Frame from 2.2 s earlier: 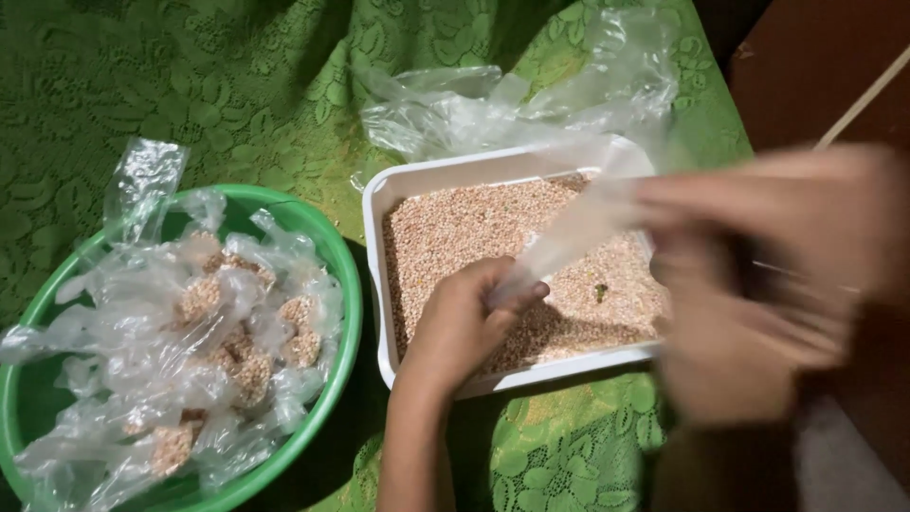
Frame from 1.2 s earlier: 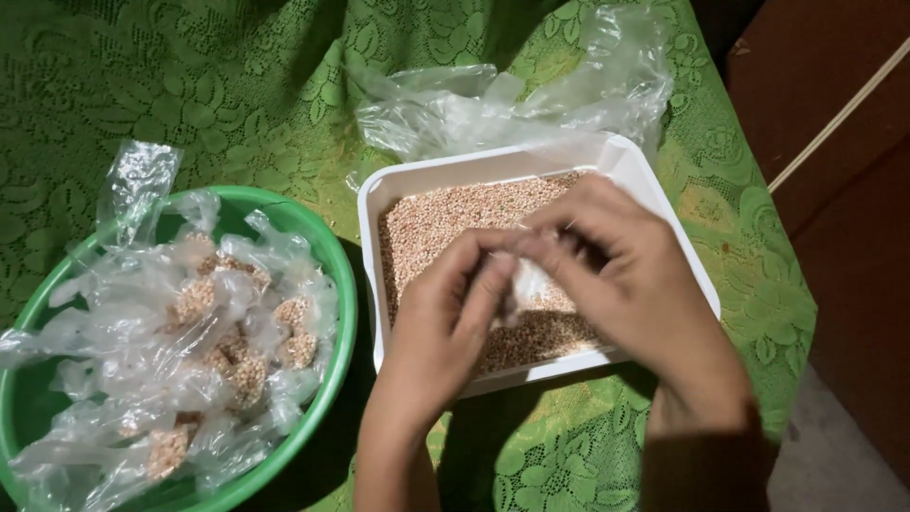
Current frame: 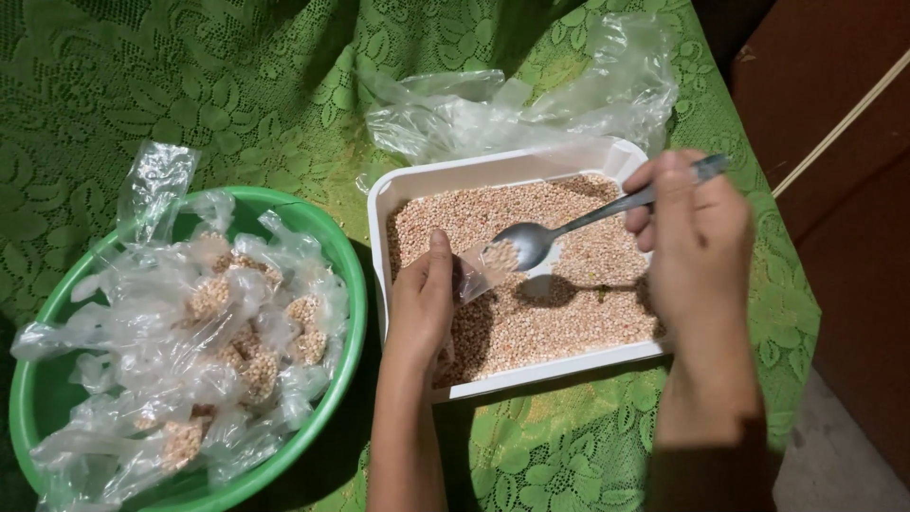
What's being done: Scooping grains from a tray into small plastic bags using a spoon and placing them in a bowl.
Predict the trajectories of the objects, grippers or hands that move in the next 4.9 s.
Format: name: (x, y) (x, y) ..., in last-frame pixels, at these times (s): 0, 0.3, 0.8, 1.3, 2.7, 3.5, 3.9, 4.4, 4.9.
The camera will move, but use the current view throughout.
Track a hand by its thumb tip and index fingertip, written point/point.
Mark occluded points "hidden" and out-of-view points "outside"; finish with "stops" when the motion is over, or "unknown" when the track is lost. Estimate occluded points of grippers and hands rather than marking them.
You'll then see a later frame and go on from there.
metal spoon: (590, 219) (577, 217) (548, 248) (611, 211) (617, 206) (552, 257) (589, 228) (585, 218) (538, 258)
left hand: (440, 233)/(457, 289) (430, 229)/(435, 288) (428, 229)/(476, 279) (432, 231)/(478, 284) (431, 228)/(434, 288) (430, 233)/(476, 278) (431, 227)/(436, 288) (432, 228)/(430, 287) (425, 227)/(474, 276)
right hand: (667, 164)/(632, 186) (651, 172)/(610, 197) (587, 202)/(564, 226) (695, 160)/(657, 183) (698, 158)/(660, 180) (591, 206)/(572, 233) (657, 179)/(626, 197) (656, 172)/(621, 194) (571, 214)/(551, 239)

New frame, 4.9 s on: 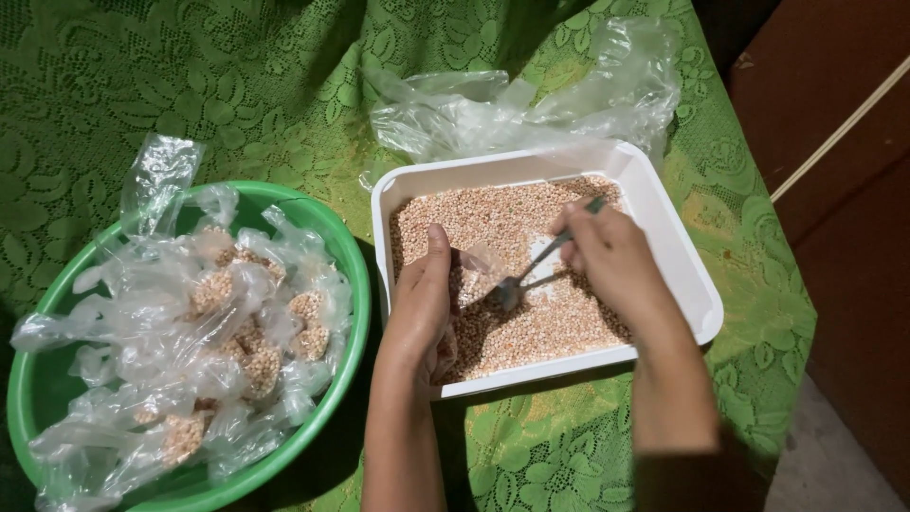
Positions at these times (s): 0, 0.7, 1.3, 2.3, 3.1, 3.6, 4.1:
small clear plastic bag: (466, 280) (469, 278) (468, 281) (478, 274) (476, 281) (542, 279) (507, 218)
metal spoon: (540, 257) (591, 214) (580, 257) (637, 210) (690, 249) (726, 274) hidden
left hand: (429, 224)/(476, 275) (435, 225)/(468, 279) (433, 227)/(482, 267) (438, 225)/(487, 282) (454, 245)/(493, 271) (506, 323)/(508, 312) (514, 173)/(487, 158)
right hand: (574, 213)/(554, 239) (657, 164)/(625, 187) (615, 211)/(597, 239) (724, 154)/(681, 182) (488, 246)/(491, 241) (800, 249)/(820, 149) (582, 196)/(566, 174)

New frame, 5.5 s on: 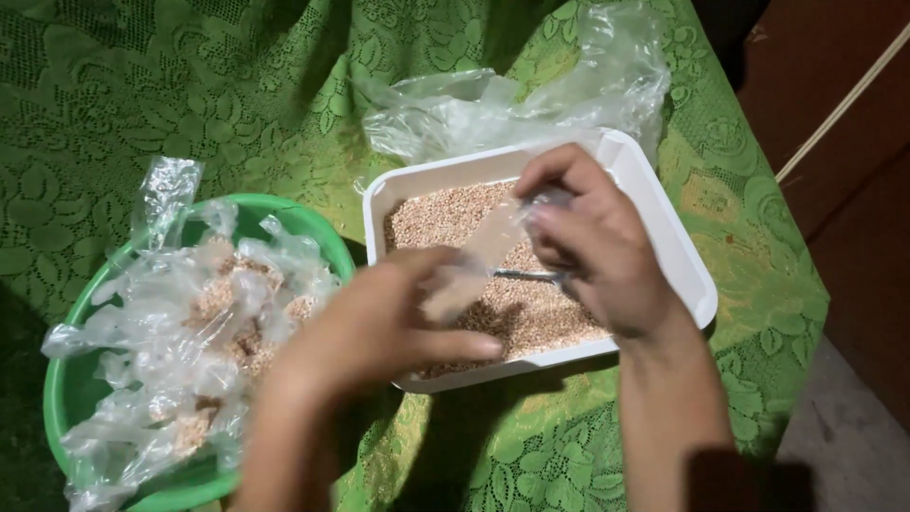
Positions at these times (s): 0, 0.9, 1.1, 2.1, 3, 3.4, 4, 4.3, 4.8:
small clear plastic bag: (472, 266) (484, 233) (519, 296) (487, 272) hidden hidden hidden hidden hidden
small clear plastic bag: hidden hidden hidden hidden hidden (490, 120) (482, 120) (414, 186) (440, 222)
left hand: (500, 340)/(476, 270) (474, 213)/(477, 208) (508, 271)/(515, 274) (485, 275)/(479, 267) (284, 303)/(278, 305) (490, 132)/(490, 122) (466, 91)/(468, 20) (349, 163)/(315, 133) (295, 258)/(254, 237)
right hand: (535, 226)/(521, 201) (500, 246)/(481, 226) (500, 247)/(497, 227) (494, 261)/(491, 252) (514, 269)/(508, 264) (532, 264)/(529, 254) (544, 199)/(573, 122) (533, 218)/(519, 201) (582, 176)/(591, 150)

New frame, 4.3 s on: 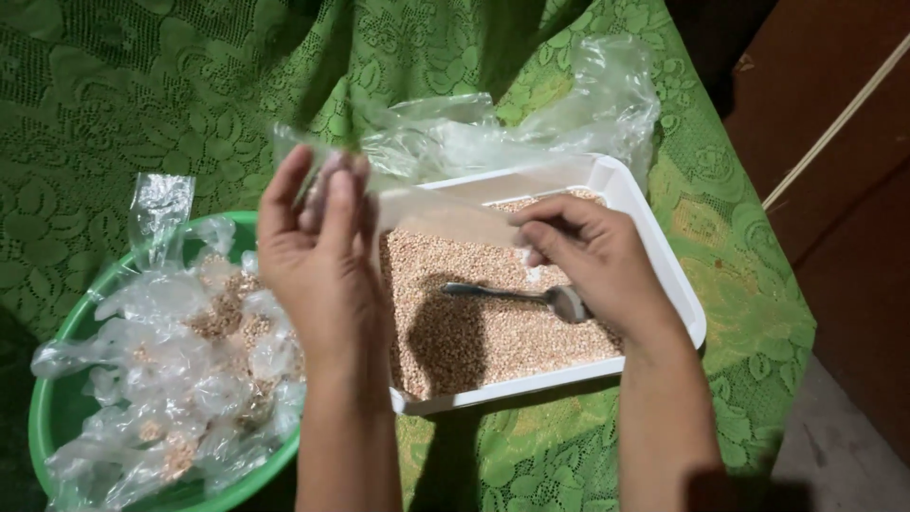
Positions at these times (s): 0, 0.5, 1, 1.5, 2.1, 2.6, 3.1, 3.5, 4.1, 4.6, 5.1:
metal spoon: (515, 296) (515, 296) (515, 296) (497, 287) (582, 244) (534, 262) (601, 231) (545, 231) (543, 266) (594, 230) (587, 231)
small clear plastic bag: (412, 206) (436, 242) (357, 328) (462, 283) (461, 300) (467, 305) (470, 313) (457, 305) (461, 308) stops
left hand: (349, 184)/(317, 155) (293, 275)/(253, 253) (473, 274)/(453, 260) (438, 268)/(440, 296) (441, 266)/(458, 306) (446, 266)/(455, 322) (454, 269)/(449, 323) (426, 261)/(453, 317) (436, 259)/(475, 315) (447, 266)/(446, 326) (441, 266)/(453, 328)
right hand: (528, 239)/(514, 222) (576, 199)/(585, 174) (491, 260)/(490, 237) (501, 309)/(494, 291) (601, 216)/(588, 232) (546, 238)/(533, 258) (634, 192)/(612, 206) (566, 203)/(554, 213) (559, 231)/(545, 257) (622, 192)/(602, 212) (607, 205)/(594, 225)

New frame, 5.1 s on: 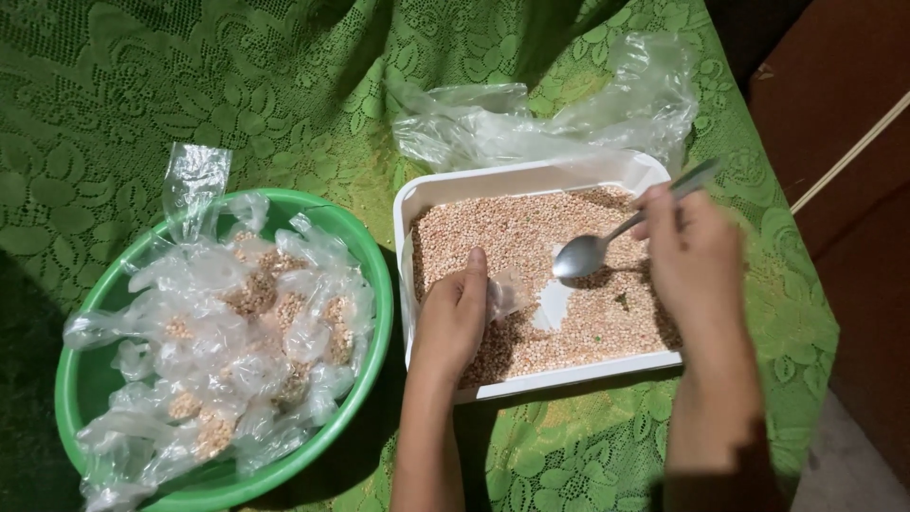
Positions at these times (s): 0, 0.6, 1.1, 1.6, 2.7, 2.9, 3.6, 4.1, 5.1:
metal spoon: (628, 225) (651, 222) (632, 225) (575, 263) (599, 276) (563, 271) (603, 228) (588, 256) (634, 218)
right hand: (652, 200)/(635, 219) (686, 192)/(660, 204) (659, 196)/(640, 214) (592, 228)/(574, 256) (605, 244)/(592, 262) (569, 239)/(563, 277) (632, 195)/(613, 212) (602, 224)/(588, 238) (666, 185)/(644, 200)

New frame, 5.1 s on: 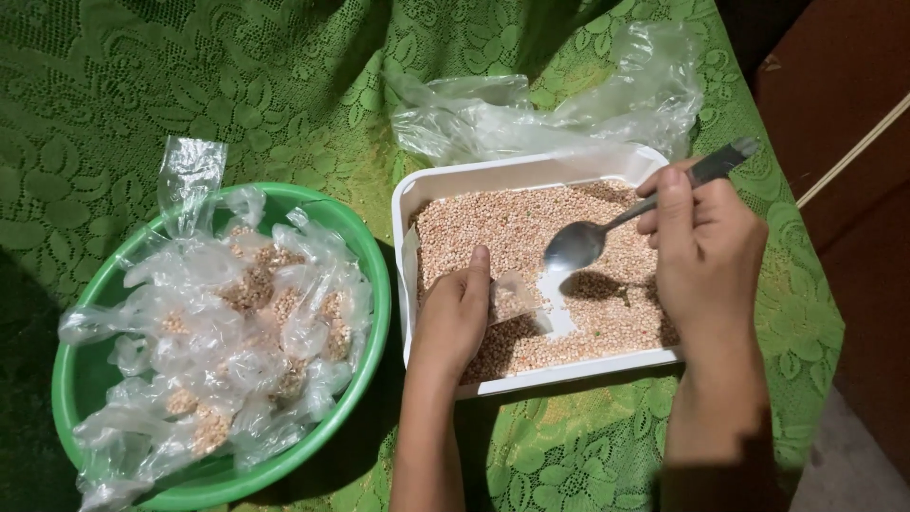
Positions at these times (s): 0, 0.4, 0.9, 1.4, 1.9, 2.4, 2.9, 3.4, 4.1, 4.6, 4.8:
metal spoon: (637, 210) (555, 246) (643, 215) (678, 206) (552, 254) (655, 213) (643, 204) (560, 257) (647, 216) (620, 215) (647, 203)
small clear plastic bag: (510, 299) (509, 297) (510, 299) (505, 295) (486, 290) (501, 287) (498, 289) (476, 282) (511, 291) (513, 295) (506, 289)
left hand: (483, 246)/(473, 308) (483, 249)/(479, 312) (483, 247)/(471, 308) (475, 240)/(506, 287) (459, 233)/(522, 281) (475, 247)/(481, 309) (474, 244)/(470, 305) (440, 232)/(508, 269) (488, 249)/(496, 309) (485, 247)/(484, 306) (476, 242)/(500, 288)
right hand: (670, 176)/(648, 193) (571, 220)/(556, 240) (678, 180)/(651, 196) (715, 172)/(689, 187) (558, 236)/(548, 263) (691, 182)/(664, 194) (675, 179)/(650, 189) (568, 232)/(560, 255) (687, 180)/(660, 196) (656, 184)/(630, 195) (684, 175)/(655, 186)

